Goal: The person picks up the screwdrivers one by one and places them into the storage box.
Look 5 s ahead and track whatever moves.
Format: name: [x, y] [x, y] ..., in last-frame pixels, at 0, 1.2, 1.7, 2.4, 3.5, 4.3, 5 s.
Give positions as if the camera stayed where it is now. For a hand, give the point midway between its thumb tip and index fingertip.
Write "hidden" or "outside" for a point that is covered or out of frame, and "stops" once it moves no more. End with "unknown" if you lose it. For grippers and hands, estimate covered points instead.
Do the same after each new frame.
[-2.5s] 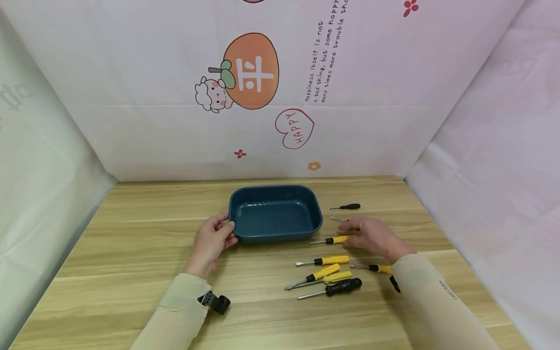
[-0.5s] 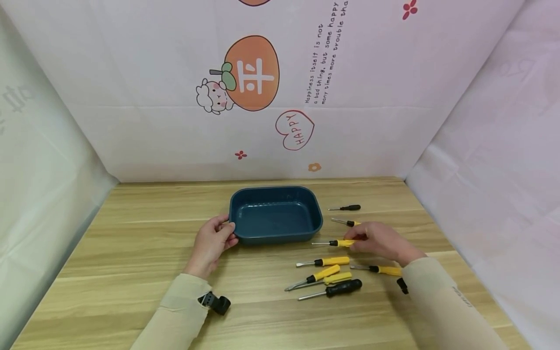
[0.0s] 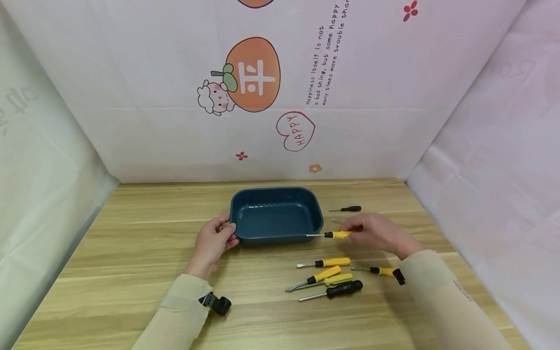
yellow and black screwdriver: [333, 234] [304, 213] [296, 209] [286, 207] [276, 207] [272, 210] [273, 211]
right hand: [349, 236] [321, 215] [313, 210] [304, 207] [293, 208] [288, 210] [289, 211]

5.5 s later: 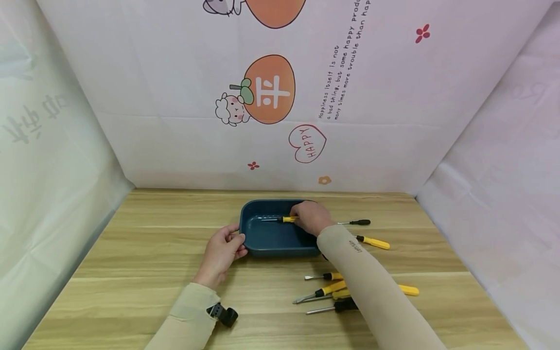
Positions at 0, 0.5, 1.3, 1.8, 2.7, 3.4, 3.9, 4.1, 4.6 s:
right hand: [299, 220] [300, 220] [300, 219] [300, 218] [302, 216] [305, 215] [320, 216] [327, 218] [345, 226]

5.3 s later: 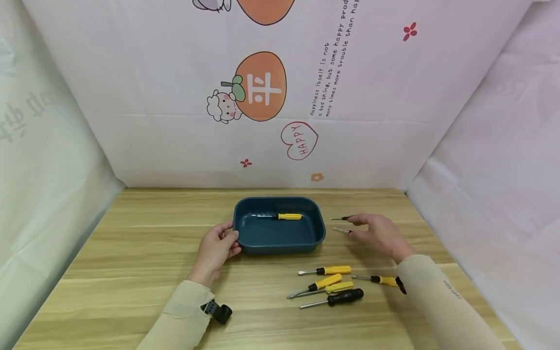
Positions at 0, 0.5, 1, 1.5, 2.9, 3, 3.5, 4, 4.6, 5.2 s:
yellow and black screwdriver: [352, 232] [352, 232] [352, 232] [352, 232] [361, 236] [362, 236] [361, 234] [361, 231] [355, 224] [347, 221]
right hand: [355, 227] [364, 228] [370, 230] [372, 234] [374, 241] [374, 241] [374, 240] [372, 235] [367, 228] [359, 223]

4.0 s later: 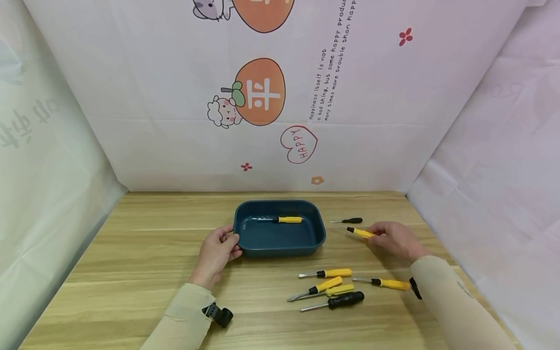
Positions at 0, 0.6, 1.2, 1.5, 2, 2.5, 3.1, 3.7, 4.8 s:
yellow and black screwdriver: [356, 231] [350, 225] [341, 221] [335, 220] [324, 218] [310, 217] [298, 218] [288, 219] [280, 222]
right hand: [372, 237] [367, 230] [359, 226] [353, 224] [342, 222] [330, 220] [317, 220] [307, 220] [298, 223]

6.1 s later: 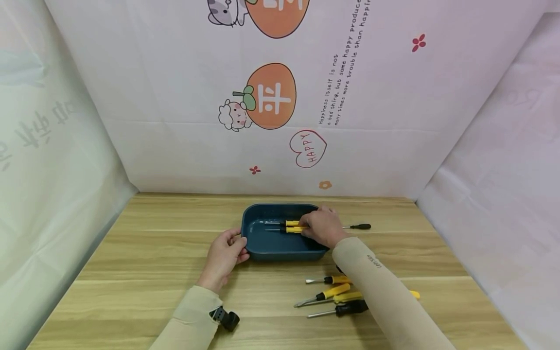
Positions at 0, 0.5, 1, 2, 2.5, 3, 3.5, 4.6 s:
right hand: [305, 231] [306, 230] [307, 229] [307, 229] [306, 228] [306, 228] [307, 226] [322, 219]

